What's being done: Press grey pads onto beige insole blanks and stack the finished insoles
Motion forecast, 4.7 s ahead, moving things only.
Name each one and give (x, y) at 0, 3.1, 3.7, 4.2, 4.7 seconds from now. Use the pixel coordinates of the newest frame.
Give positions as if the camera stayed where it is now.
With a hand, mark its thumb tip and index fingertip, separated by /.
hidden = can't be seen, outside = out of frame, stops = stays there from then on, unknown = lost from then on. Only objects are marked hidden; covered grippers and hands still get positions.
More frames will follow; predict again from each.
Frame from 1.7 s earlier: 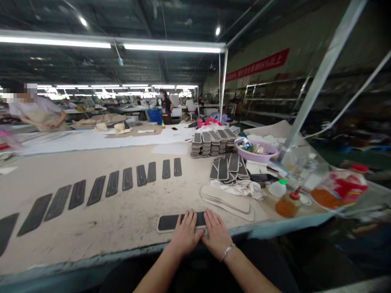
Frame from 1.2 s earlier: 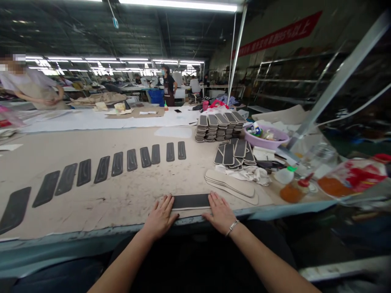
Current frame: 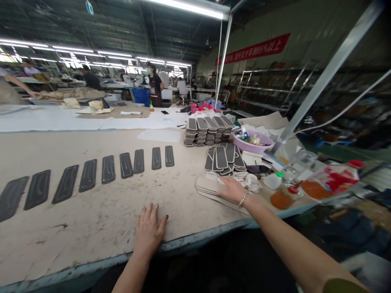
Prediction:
grey pad: hidden hidden (167, 270) (180, 253) (184, 222)
beige insole blank: (214, 186) (177, 226) (186, 231) stops
right hand: (219, 191)/(219, 177) (183, 236)/(179, 217) (205, 237)/(197, 228) (215, 230)/(212, 228) (211, 213)/(214, 210)

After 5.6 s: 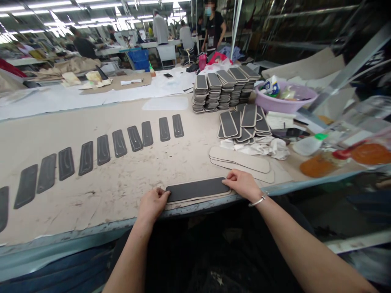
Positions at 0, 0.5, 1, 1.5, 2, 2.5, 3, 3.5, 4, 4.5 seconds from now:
grey pad: (197, 189) (197, 188) (197, 189) (195, 192) (195, 190) (202, 193) (202, 193) (202, 193) (198, 190) (194, 202)
beige insole blank: (198, 199) (198, 199) (198, 199) (198, 199) (198, 199) (198, 199) (198, 199) (198, 199) (198, 196) (193, 206)
left hand: (169, 191)/(166, 198) (170, 191)/(166, 199) (170, 192)/(163, 200) (170, 192)/(164, 199) (168, 191)/(162, 199) (213, 205)/(203, 183) (190, 206)/(184, 187) (187, 205)/(185, 187) (177, 198)/(175, 191) (180, 196)/(184, 193)
right hand: (226, 181)/(229, 181) (226, 181)/(228, 181) (226, 181)/(228, 182) (177, 207)/(182, 182) (215, 201)/(221, 178) (215, 200)/(220, 179) (211, 200)/(218, 178) (209, 208)/(213, 184) (219, 193)/(219, 179) (212, 206)/(213, 190)

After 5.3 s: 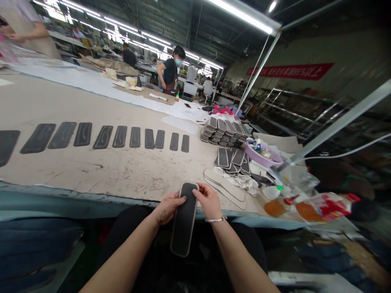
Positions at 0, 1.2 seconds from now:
right hand: (195, 191)/(196, 186) (194, 193)/(194, 197)

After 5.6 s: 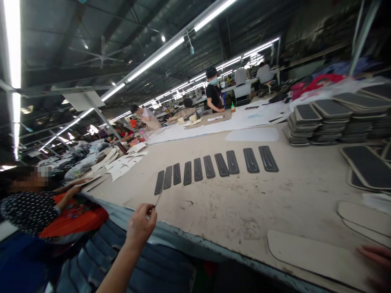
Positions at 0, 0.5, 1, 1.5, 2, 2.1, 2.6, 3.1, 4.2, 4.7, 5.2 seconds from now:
grey pad: (156, 203) hidden outside outside (364, 272) (364, 273) (358, 270) (355, 268) (354, 270) (362, 274) (350, 271)
left hand: (156, 209)/(157, 208) outside outside (312, 263)/(299, 253) (292, 239)/(280, 239) (290, 237)/(279, 239) (282, 238)/(277, 240) (283, 237)/(272, 233) (278, 239)/(272, 231) stops

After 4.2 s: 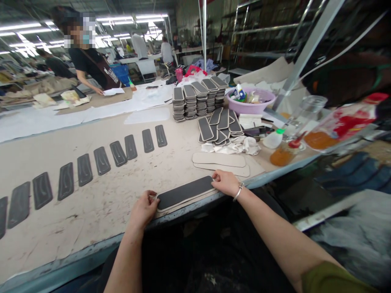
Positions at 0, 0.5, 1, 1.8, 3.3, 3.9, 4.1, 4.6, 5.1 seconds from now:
left hand: (157, 199)/(155, 196) (157, 199)/(155, 196) (157, 199)/(155, 196) (170, 199)/(166, 185) (182, 205)/(177, 188) (175, 198)/(171, 187) (172, 196)/(165, 186) (160, 192)/(154, 185) (158, 193)/(156, 187)
right hand: (214, 183)/(213, 179) (207, 178)/(208, 169) (193, 202)/(193, 180) unknown

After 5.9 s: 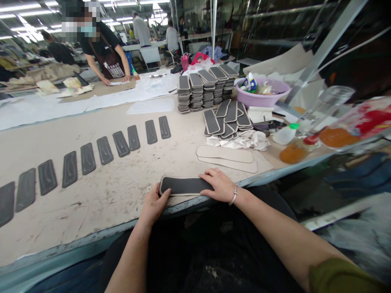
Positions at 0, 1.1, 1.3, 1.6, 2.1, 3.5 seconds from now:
grey pad: (188, 186) (188, 186) (188, 185) (184, 184) (182, 188) (162, 192)
beige insole blank: (188, 195) (188, 194) (188, 194) (185, 194) (182, 197) (163, 202)
left hand: (170, 189)/(168, 184) (169, 190)/(167, 184) (168, 189)/(167, 184) (165, 185)/(164, 181) (154, 181)/(154, 179) (157, 180)/(153, 179)
right hand: (202, 194)/(199, 177) (201, 194)/(199, 176) (201, 194)/(199, 177) (201, 187)/(199, 171) (200, 187)/(207, 191) (185, 200)/(190, 205)

